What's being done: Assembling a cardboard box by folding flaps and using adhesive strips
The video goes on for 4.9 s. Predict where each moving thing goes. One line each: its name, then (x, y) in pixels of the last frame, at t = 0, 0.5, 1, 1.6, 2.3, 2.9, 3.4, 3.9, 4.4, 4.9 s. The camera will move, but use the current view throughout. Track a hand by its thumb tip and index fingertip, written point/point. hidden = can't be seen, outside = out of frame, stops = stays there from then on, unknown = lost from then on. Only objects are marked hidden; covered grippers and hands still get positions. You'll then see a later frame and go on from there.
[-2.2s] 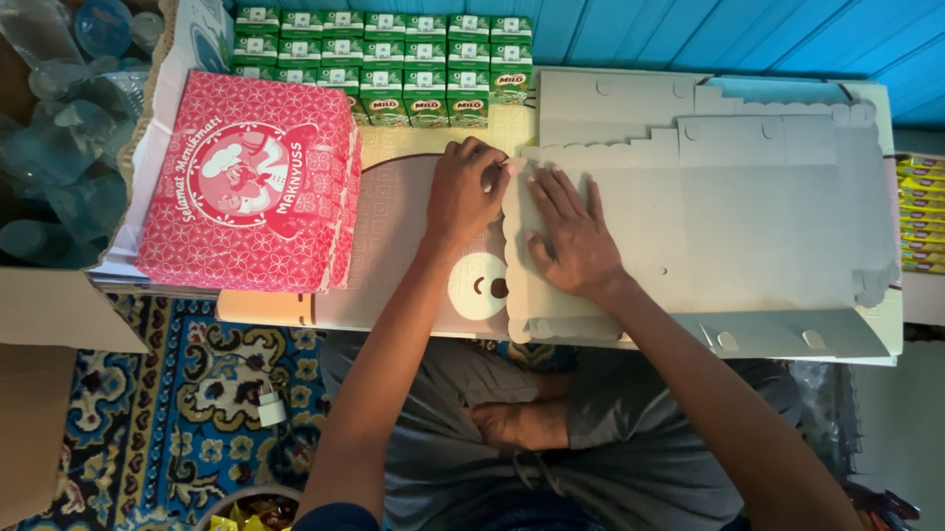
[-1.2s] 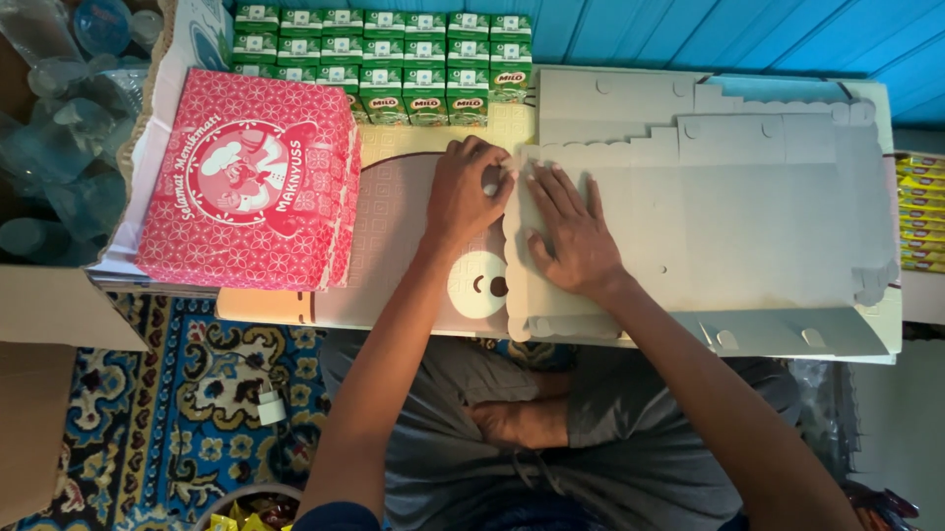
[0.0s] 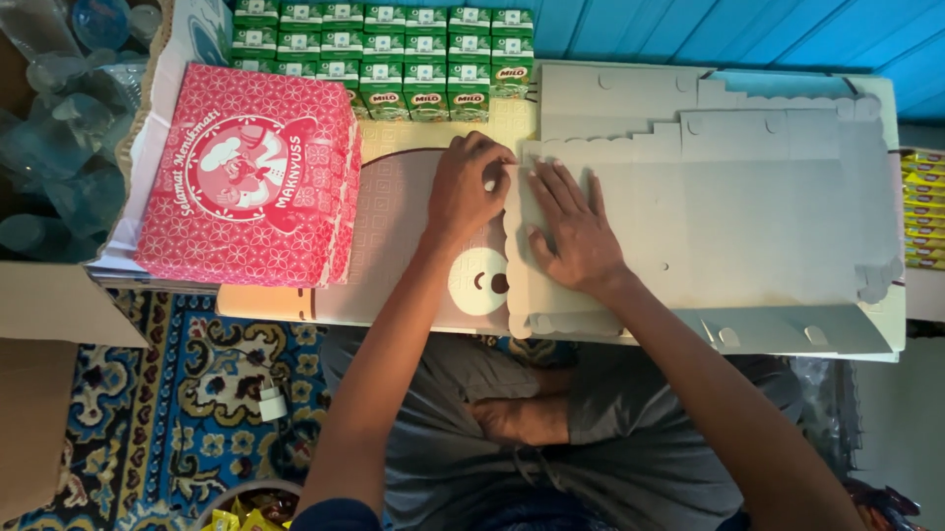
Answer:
left hand: (504, 174)/(512, 163) (502, 181)/(512, 172) (502, 179)/(505, 171) (520, 240)/(500, 183) (540, 281)/(525, 202) (539, 297)/(530, 213) (545, 297)/(545, 212) (540, 299)/(545, 217) (522, 315)/(531, 265) (527, 314)/(518, 263)

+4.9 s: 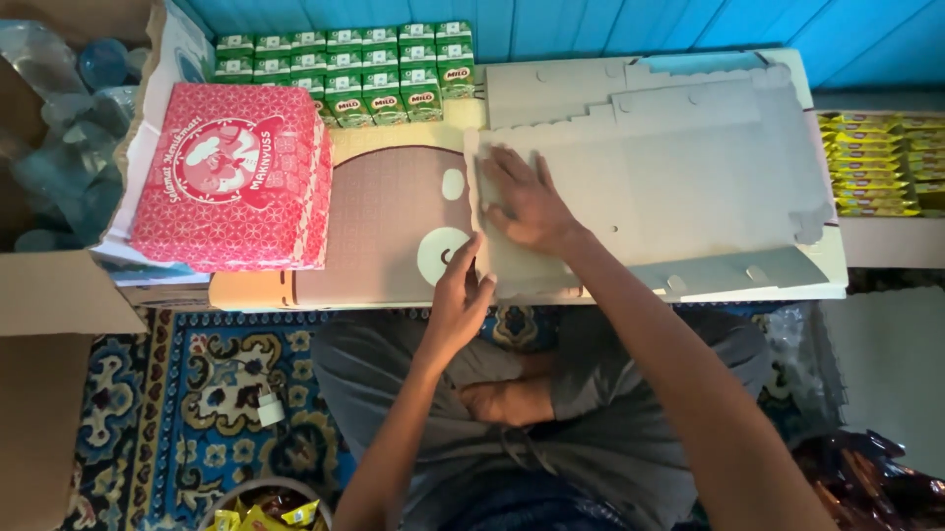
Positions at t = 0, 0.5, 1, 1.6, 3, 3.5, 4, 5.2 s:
flat die-cut cardboard box blank: (628, 193) (622, 214) (655, 235) (663, 249) (670, 328) (592, 261) (557, 214) (546, 220)
left hand: (492, 275)/(480, 233) (492, 338)/(486, 292) (567, 431)/(569, 375) (578, 416)/(605, 385) (591, 199)/(595, 180) (428, 275)/(414, 252) (433, 277)/(405, 241) (551, 347)/(538, 355)
right hand: (489, 214)/(485, 161) (548, 403)/(531, 395) (578, 443)/(566, 377) (603, 418)/(584, 402) (734, 464)/(739, 453) (756, 278)/(767, 266) (699, 171)/(707, 157) (708, 274)/(710, 265)

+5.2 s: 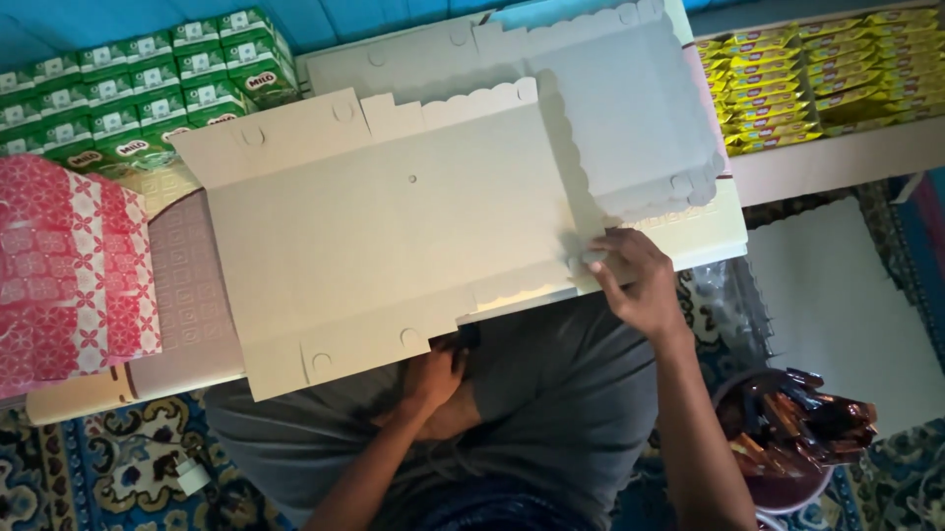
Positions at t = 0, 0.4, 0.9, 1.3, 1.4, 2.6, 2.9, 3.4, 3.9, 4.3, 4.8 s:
left hand: (467, 345)/(459, 352) (459, 342)/(446, 352) (443, 373)/(434, 366) (438, 376)/(430, 369) (436, 377)/(428, 371) (408, 393)/(404, 387) (405, 390)/(403, 384) (408, 383)/(407, 378) (409, 380)/(409, 374) (440, 371)/(440, 366) (447, 371)/(447, 365)
right hand: (588, 261)/(591, 248) (588, 249)/(591, 241) (562, 286)/(569, 255) (496, 296)/(496, 275) (500, 291)/(497, 271) (498, 286)/(498, 274) (500, 276)/(501, 270) (545, 280)/(541, 264) (545, 269)/(544, 260) (541, 271)/(545, 265) (580, 275)/(585, 251)

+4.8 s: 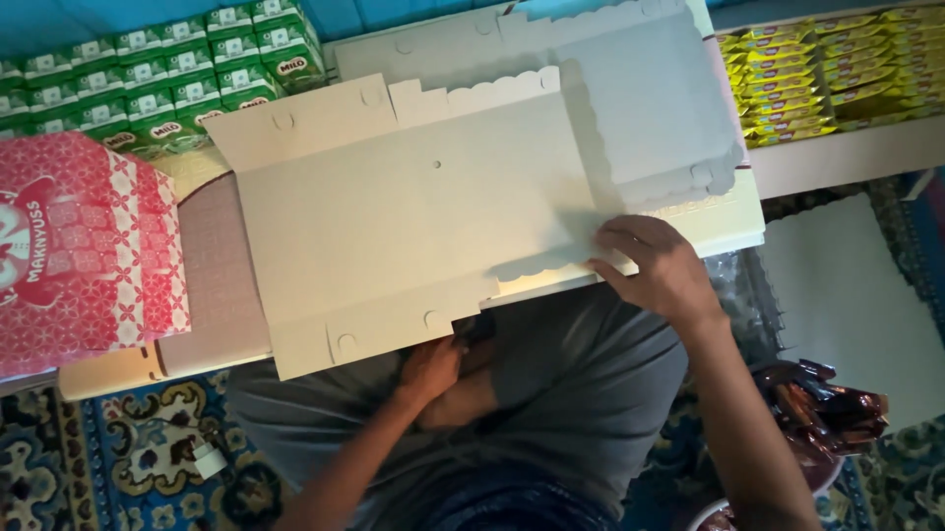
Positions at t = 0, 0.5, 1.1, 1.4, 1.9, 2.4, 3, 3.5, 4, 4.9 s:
left hand: (458, 357)/(458, 352) (493, 367)/(496, 354) (549, 327)/(555, 315) (524, 279)/(518, 255) (524, 261)/(515, 259) (506, 223)/(496, 191) (510, 225)/(492, 169) stops
right hand: (596, 261)/(602, 237) (594, 250)/(594, 238) (588, 241)/(596, 236) (590, 245)/(593, 235) (593, 243)/(594, 234) (582, 254)/(584, 238) (572, 248)/(570, 242) (569, 254)/(566, 244) (550, 260)/(552, 253) (526, 282)/(534, 262)

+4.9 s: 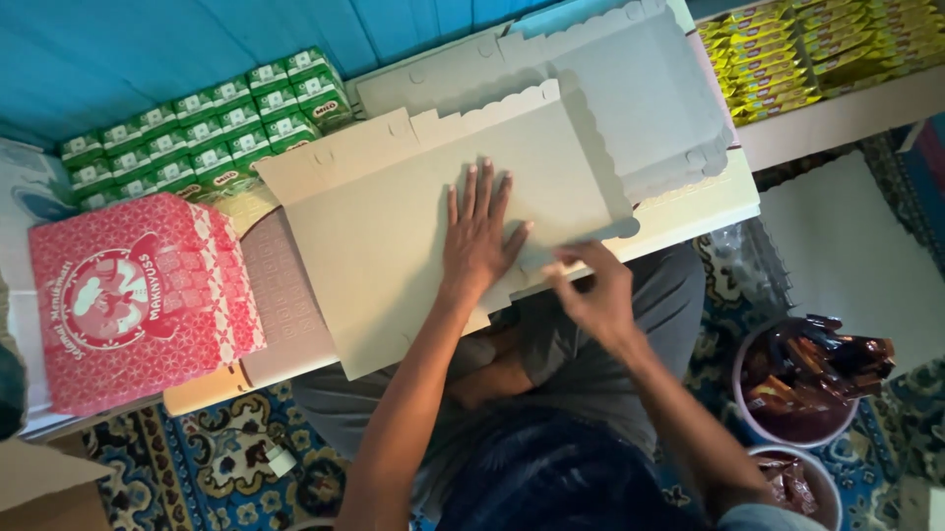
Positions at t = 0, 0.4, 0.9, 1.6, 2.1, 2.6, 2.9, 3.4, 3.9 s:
right hand: (551, 272)/(556, 254) (618, 241)/(603, 254) (611, 241)/(607, 254) (592, 259)/(598, 235) (594, 231)/(596, 230) (586, 242)/(590, 233) (578, 237)/(583, 230) (551, 250)/(564, 244) (536, 258)/(546, 246)

